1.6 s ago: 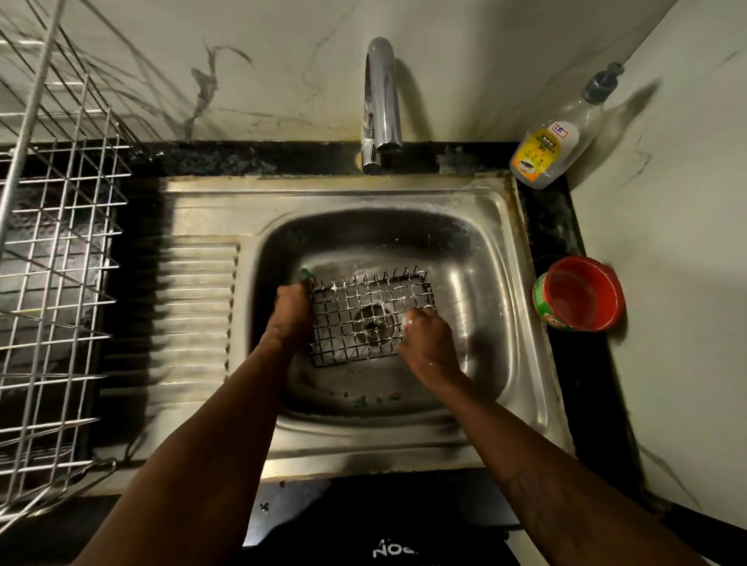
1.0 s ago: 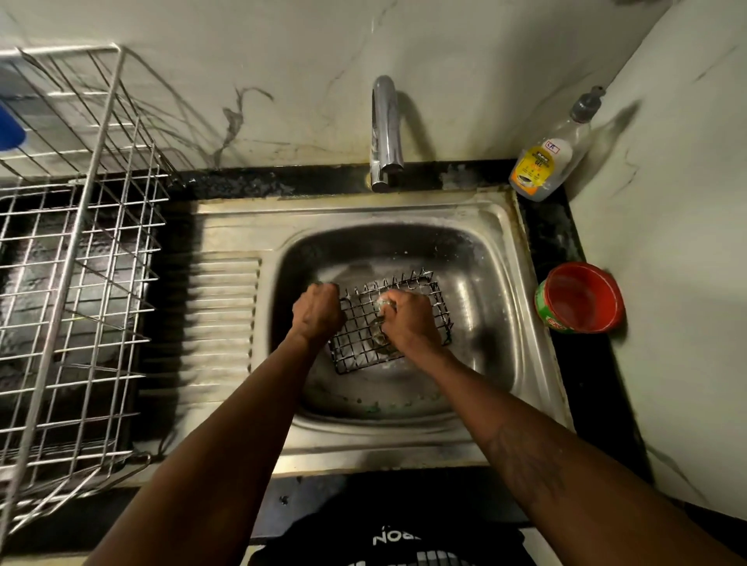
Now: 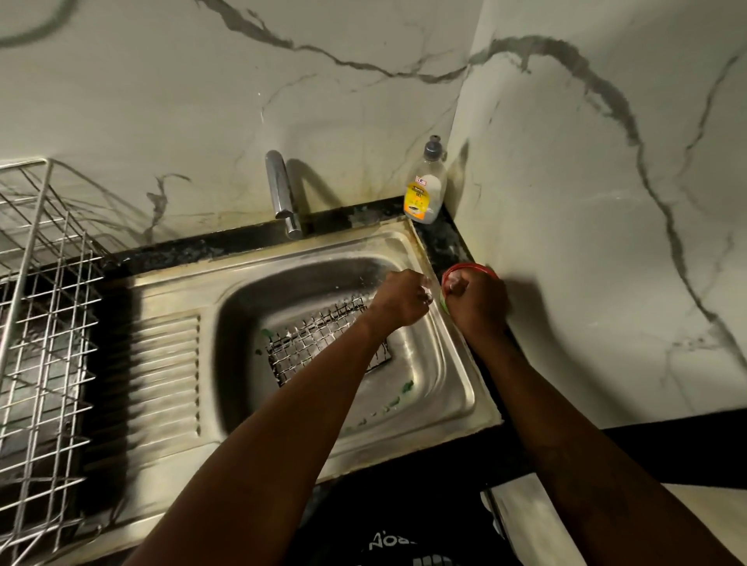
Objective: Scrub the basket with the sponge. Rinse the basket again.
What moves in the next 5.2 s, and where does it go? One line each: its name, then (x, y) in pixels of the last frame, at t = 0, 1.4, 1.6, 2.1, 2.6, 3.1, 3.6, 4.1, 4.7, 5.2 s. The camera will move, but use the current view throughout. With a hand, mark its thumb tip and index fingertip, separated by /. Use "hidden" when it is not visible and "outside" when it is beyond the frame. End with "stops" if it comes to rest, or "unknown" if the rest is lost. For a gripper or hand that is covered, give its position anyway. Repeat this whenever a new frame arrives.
black wire basket: (324, 344) (314, 323) (317, 317) (320, 324) (318, 323) (320, 321) (316, 322) (325, 336) (327, 330) (310, 337)
left hand: (421, 301)/(425, 295) (256, 314)/(264, 327) (259, 310)/(263, 326) (271, 344)/(267, 345) (274, 310)/(274, 319) (286, 230)/(282, 236) (270, 243)/(278, 251) (294, 315)/(303, 314) (294, 314)/(305, 310) (277, 323)/(289, 317)
right hand: (455, 289)/(449, 284) (370, 267)/(366, 297) (370, 258)/(367, 292) (375, 317)/(388, 319) (366, 306)/(369, 298) (336, 310)/(332, 307) (331, 306)/(324, 303) (316, 311)/(314, 314) (330, 308)/(318, 307) (303, 314)/(291, 318)

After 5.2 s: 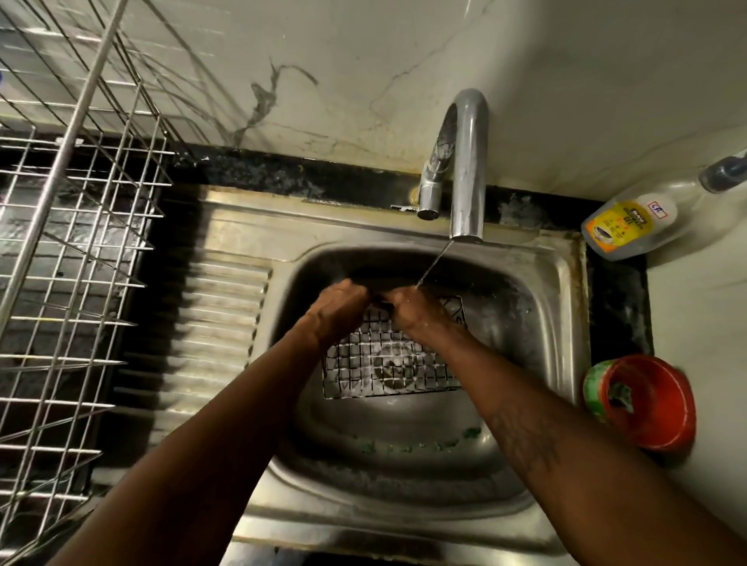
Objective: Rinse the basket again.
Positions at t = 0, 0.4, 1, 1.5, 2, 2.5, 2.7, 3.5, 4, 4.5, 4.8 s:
black wire basket: (392, 349) (381, 346) (382, 346) (386, 346) (407, 343) (424, 351) (424, 353) (433, 360) (423, 355) (422, 366) (427, 376)
left hand: (356, 304)/(369, 298) (340, 303)/(343, 303) (337, 306)/(340, 305) (348, 302)/(353, 301) (382, 295)/(381, 291) (391, 299)/(395, 299) (404, 294)/(408, 296) (423, 287)/(422, 285) (391, 298)/(400, 298) (392, 295)/(389, 299) (406, 300)/(412, 300)
right hand: (390, 307)/(373, 304) (413, 290)/(412, 307) (419, 293)/(404, 288) (400, 304)/(390, 306) (427, 302)/(421, 294) (436, 305)/(418, 305) (434, 308)/(419, 304) (432, 312)/(419, 307) (429, 311)/(414, 303) (432, 316)/(432, 319) (432, 318)/(428, 319)

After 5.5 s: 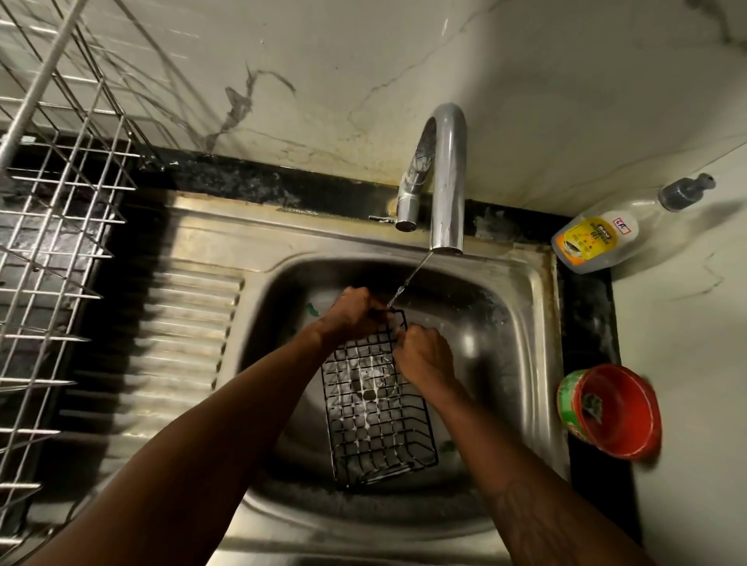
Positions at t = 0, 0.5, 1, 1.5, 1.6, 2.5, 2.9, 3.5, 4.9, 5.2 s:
black wire basket: (376, 400) (385, 386) (384, 398) (393, 393) (393, 395) (365, 385) (357, 380) (364, 371) (367, 358) (373, 351)
left hand: (388, 318)/(388, 318) (363, 310)/(374, 307) (383, 319)/(387, 312) (392, 310)/(392, 310) (393, 312)/(396, 309) (377, 297)/(379, 305) (377, 316)/(382, 314) (381, 315)/(381, 313) (375, 308)/(382, 309) (380, 305)/(384, 308)
right hand: (405, 340)/(405, 337) (422, 325)/(421, 320) (419, 323)/(404, 321) (425, 327)/(411, 322) (427, 325)/(412, 319) (424, 324)/(413, 317) (414, 338)/(415, 347) (419, 332)/(424, 335) (401, 311)/(389, 316) (403, 300)/(393, 304)

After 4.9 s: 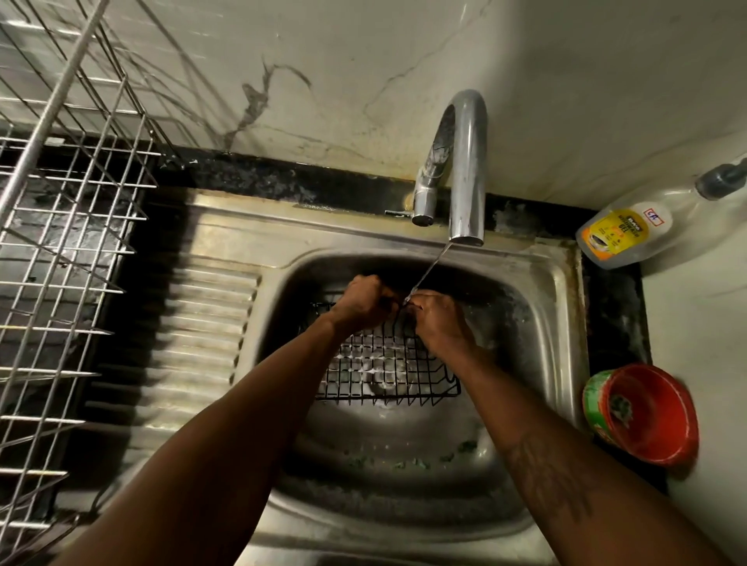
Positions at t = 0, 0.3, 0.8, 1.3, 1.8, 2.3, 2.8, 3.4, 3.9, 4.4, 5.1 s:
black wire basket: (383, 355) (389, 348) (401, 352) (418, 360) (424, 362) (422, 372) (417, 392) (412, 397) (412, 392) (414, 394) (434, 389)
left hand: (391, 305)/(398, 305) (396, 302)/(400, 305) (388, 306)/(390, 306) (376, 308)/(370, 307) (393, 309)/(412, 302) (397, 306)/(397, 312) (400, 306)/(402, 300) (397, 313)/(401, 310) (408, 310)/(405, 308) (420, 311)/(420, 303) (410, 304)/(419, 299)
right hand: (418, 308)/(406, 313) (420, 296)/(409, 301) (446, 314)/(426, 304) (439, 319)/(423, 313) (442, 320)/(427, 310) (450, 335)/(440, 328) (432, 334)/(427, 328) (424, 327)/(421, 318) (441, 325)/(440, 304) (451, 321)/(443, 299) (456, 318)/(454, 317)

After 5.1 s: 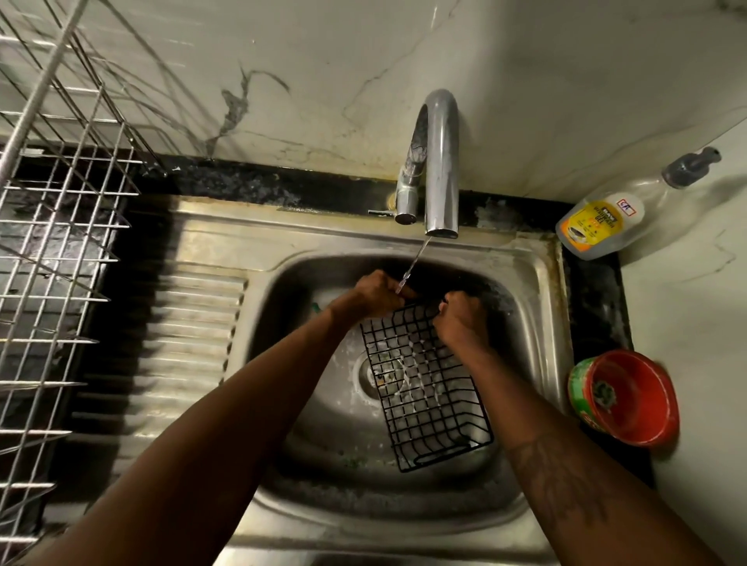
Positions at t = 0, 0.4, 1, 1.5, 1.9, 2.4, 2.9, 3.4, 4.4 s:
black wire basket: (425, 385) (429, 383) (423, 392) (412, 350) (403, 333) (399, 329) (412, 340) (384, 330) (395, 332)
left hand: (398, 303)/(407, 297) (385, 307)/(382, 305) (406, 305)/(406, 307) (357, 287)/(361, 309) (333, 291)/(341, 318) (321, 281)/(332, 308) (335, 292)/(343, 309) (307, 285)/(310, 300) (320, 285)/(329, 303)
right hand: (443, 315)/(442, 313) (447, 314)/(446, 306) (429, 313)/(429, 306) (404, 303)/(398, 288) (391, 302)/(382, 297) (392, 302)/(388, 300) (382, 295)/(376, 288) (417, 301)/(412, 283) (358, 299)/(348, 273)

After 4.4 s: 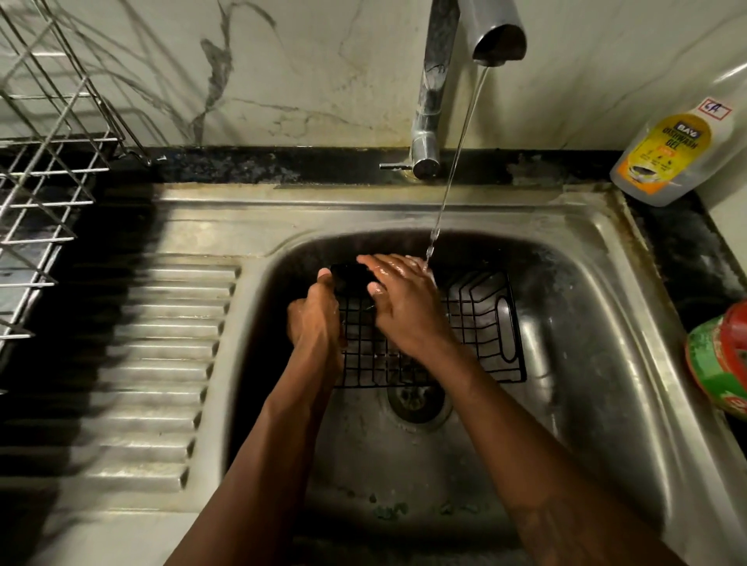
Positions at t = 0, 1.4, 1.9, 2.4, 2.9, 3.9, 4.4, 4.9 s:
black wire basket: (427, 327) (451, 324) (429, 324) (414, 322) (415, 322) (412, 322) (413, 329) (435, 321)
left hand: (329, 271)/(342, 301) (348, 246)/(371, 298) (336, 245)/(352, 300) (312, 237)/(325, 287) (309, 240)/(325, 290) (314, 246)/(324, 288) (328, 282)/(330, 287) (332, 288)/(333, 274)
right hand: (377, 290)/(362, 259) (408, 279)/(401, 274) (423, 286)/(416, 282) (431, 285)/(420, 283) (435, 284)/(421, 282) (461, 271)/(459, 266) (424, 278)/(422, 260) (385, 278)/(412, 292)

